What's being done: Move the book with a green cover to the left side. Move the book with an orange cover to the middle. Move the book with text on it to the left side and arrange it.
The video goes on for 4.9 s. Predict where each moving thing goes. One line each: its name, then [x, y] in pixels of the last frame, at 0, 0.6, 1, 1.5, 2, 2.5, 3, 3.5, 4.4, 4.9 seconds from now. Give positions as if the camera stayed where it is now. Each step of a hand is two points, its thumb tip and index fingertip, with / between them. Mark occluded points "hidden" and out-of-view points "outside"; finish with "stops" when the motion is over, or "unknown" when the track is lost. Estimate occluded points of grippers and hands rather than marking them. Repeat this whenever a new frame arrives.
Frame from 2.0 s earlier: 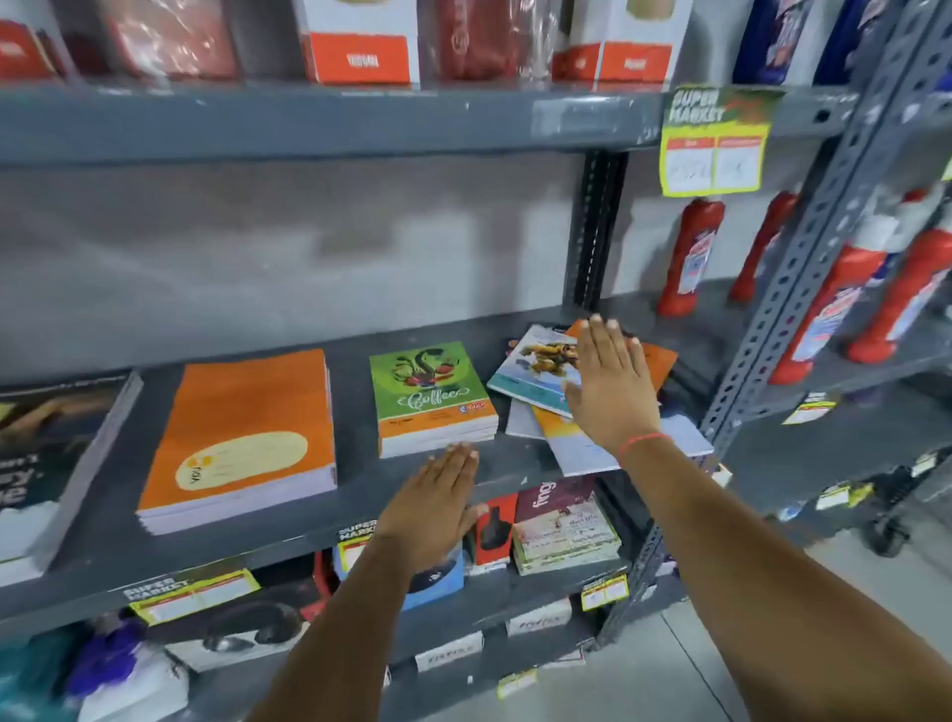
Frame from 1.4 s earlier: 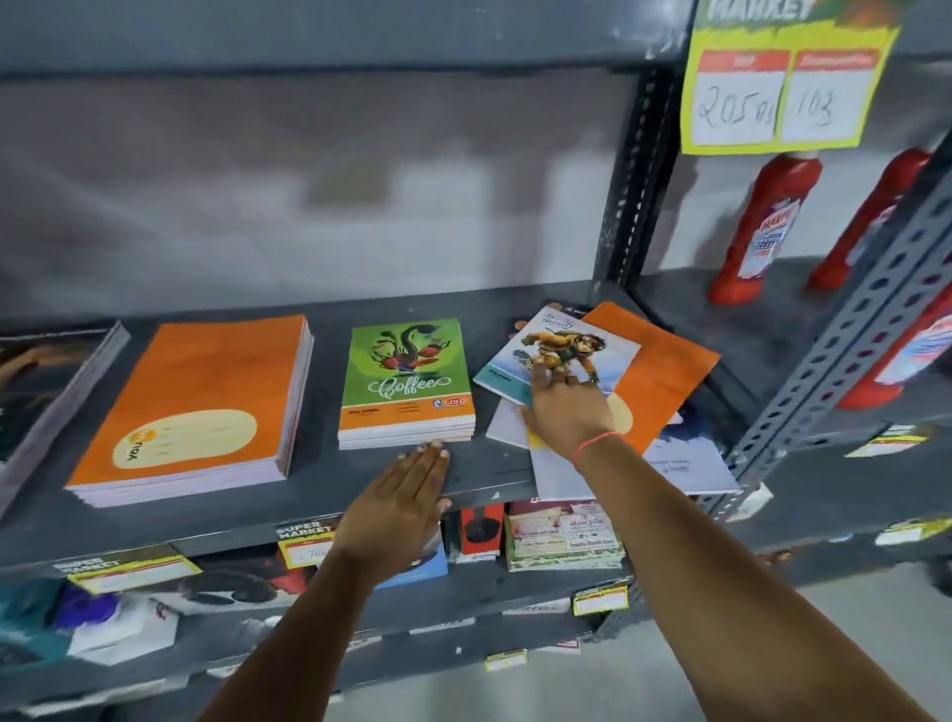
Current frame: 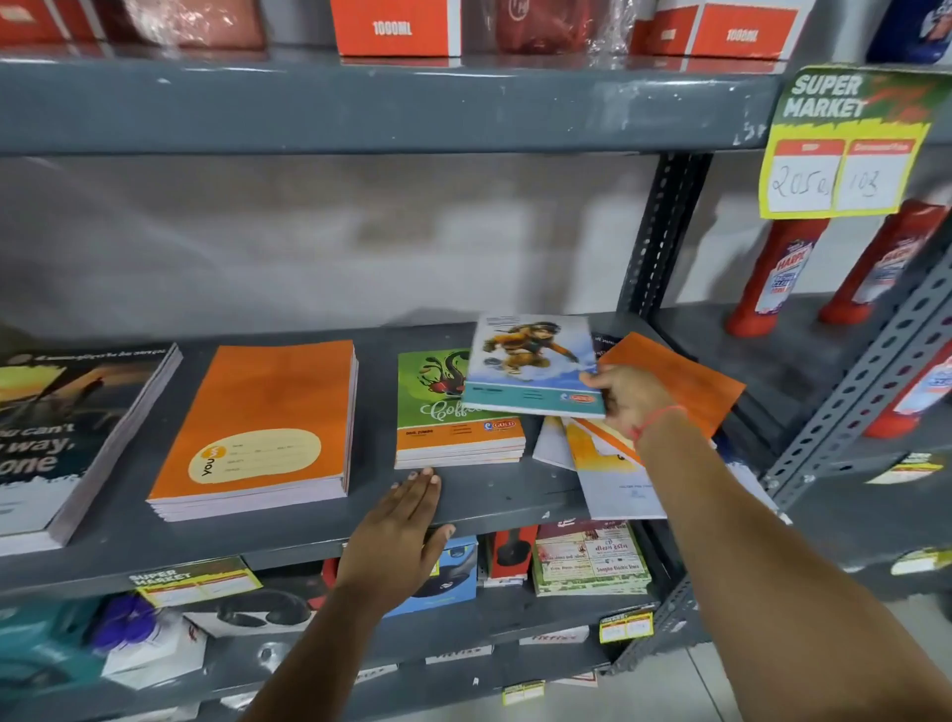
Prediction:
small notebook with snowboarding cartoon cover: [533, 362] [456, 408] stops
orange notebook with oval label: [672, 392] [672, 392] [659, 397] [662, 399] [505, 351] [232, 428] [253, 424] [252, 432] stops
'Present is a gift' notebook: [625, 469] [625, 469] [625, 469] [625, 469] [625, 469] [625, 469] [625, 469] [640, 428] [607, 394] [90, 407]
left hand: [447, 508]/[429, 511] [491, 493]/[485, 488] [574, 402]/[564, 404] [579, 400]/[569, 393] [435, 360]/[424, 355] [158, 473]/[150, 476] [241, 416]/[235, 407] [585, 469]/[569, 493] [529, 429]/[530, 428] [0, 465]/outside
right hand: [571, 384]/[574, 382] [531, 409]/[537, 411] [686, 453]/[693, 448] [694, 453]/[698, 446] [554, 376]/[553, 368] [304, 440]/[311, 440] [393, 383]/[408, 380] [710, 460]/[721, 455] [690, 421]/[705, 417] [243, 415]/[241, 412]

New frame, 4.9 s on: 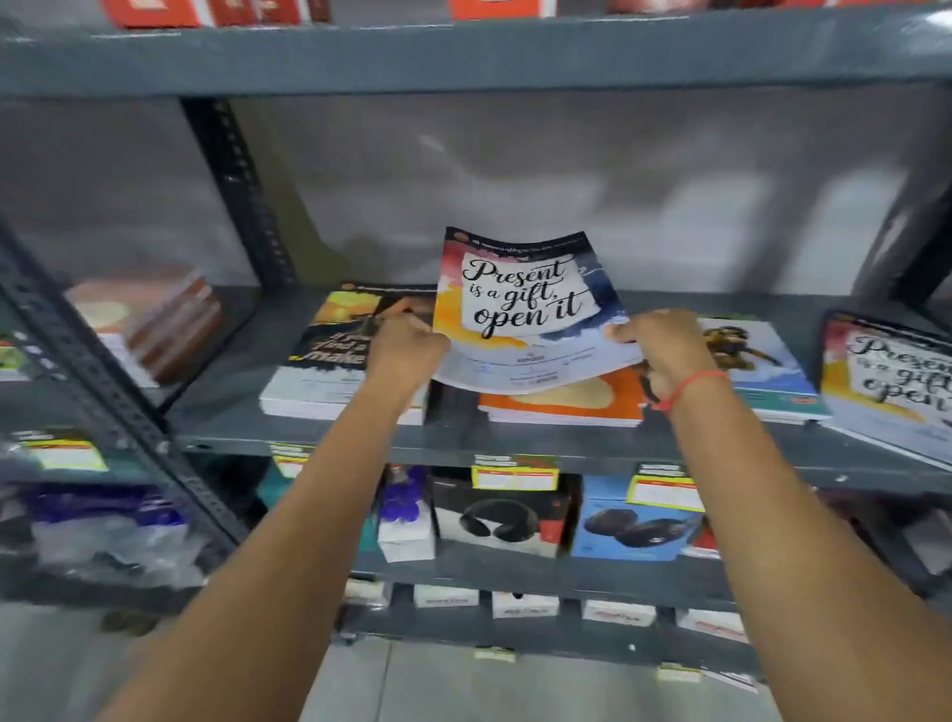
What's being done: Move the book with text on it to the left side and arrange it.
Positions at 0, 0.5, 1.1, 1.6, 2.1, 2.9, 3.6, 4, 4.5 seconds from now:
'Present is a gift' notebook: [525, 308] [354, 344] [359, 347] [379, 375] [379, 375] [379, 375] [379, 375] hidden hidden
'Present is a gift' notebook: [895, 383] [895, 383] [895, 383] [937, 388] [912, 397] [853, 300] [388, 319] [367, 350] [362, 354]
left hand: [447, 346]/[436, 351] [273, 375]/[279, 379] [368, 323]/[372, 321] [865, 390]/[861, 406] [887, 419]/[854, 413] [792, 328]/[829, 313] [282, 379]/[295, 352] [266, 399]/[279, 384] [236, 351]/[274, 354]
right hand: [603, 335]/[621, 329] [418, 372]/[418, 376] [522, 312]/[529, 313] outside outside outside [443, 354]/[442, 353] [425, 383]/[434, 387] [410, 362]/[431, 360]

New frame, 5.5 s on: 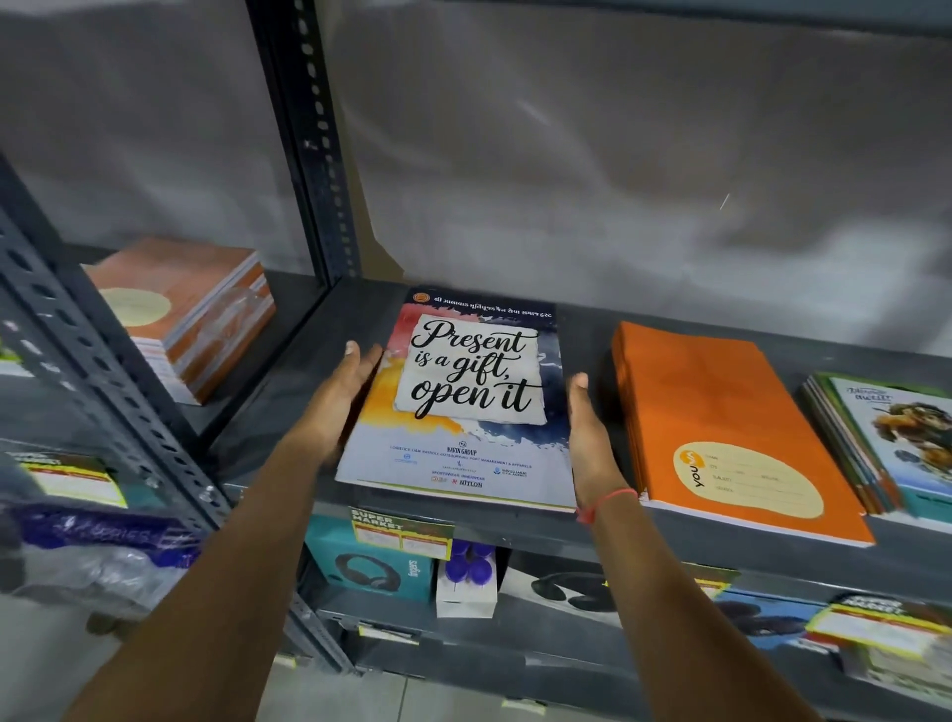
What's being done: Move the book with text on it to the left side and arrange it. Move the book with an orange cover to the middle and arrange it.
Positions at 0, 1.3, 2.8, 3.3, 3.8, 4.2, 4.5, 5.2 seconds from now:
'Present is a gift' notebook: [470, 389] [468, 379] [472, 369] [469, 370] [464, 367] [454, 366] stops
left hand: [353, 338]/[383, 345] [363, 477]/[356, 415] [358, 451]/[351, 417] [351, 454]/[347, 418] [347, 444]/[344, 416] [521, 475]/[503, 440] [687, 472]/[648, 435] [671, 509]/[643, 446]
right hand: [567, 376]/[525, 390] [515, 499]/[555, 432] [534, 480]/[553, 438] [536, 478]/[547, 440] [539, 497]/[548, 450] [831, 520]/[862, 456] [857, 484]/[838, 451] [848, 533]/[853, 470]

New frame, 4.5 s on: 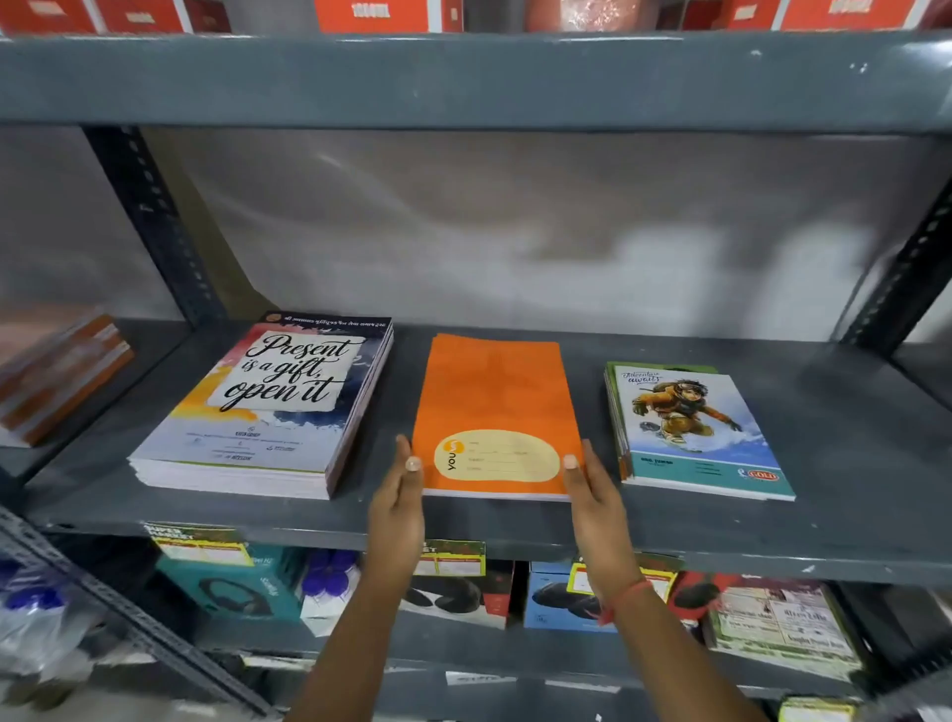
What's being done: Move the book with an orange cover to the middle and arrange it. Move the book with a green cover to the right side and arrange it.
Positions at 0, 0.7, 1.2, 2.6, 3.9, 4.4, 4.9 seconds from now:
small notebook with snowboarding cartoon cover: [695, 427] [695, 427] [695, 427] [695, 427] [676, 416] stops
left hand: [416, 457]/[404, 429] [421, 493]/[411, 441] [420, 477]/[411, 441] [608, 518]/[605, 461] [641, 474]/[622, 446] [638, 469]/[622, 446] [636, 467]/[620, 446]
right hand: [564, 451]/[576, 427] [555, 495]/[566, 441] [556, 489]/[572, 443] [866, 492]/[822, 486] [766, 484]/[762, 445] stops

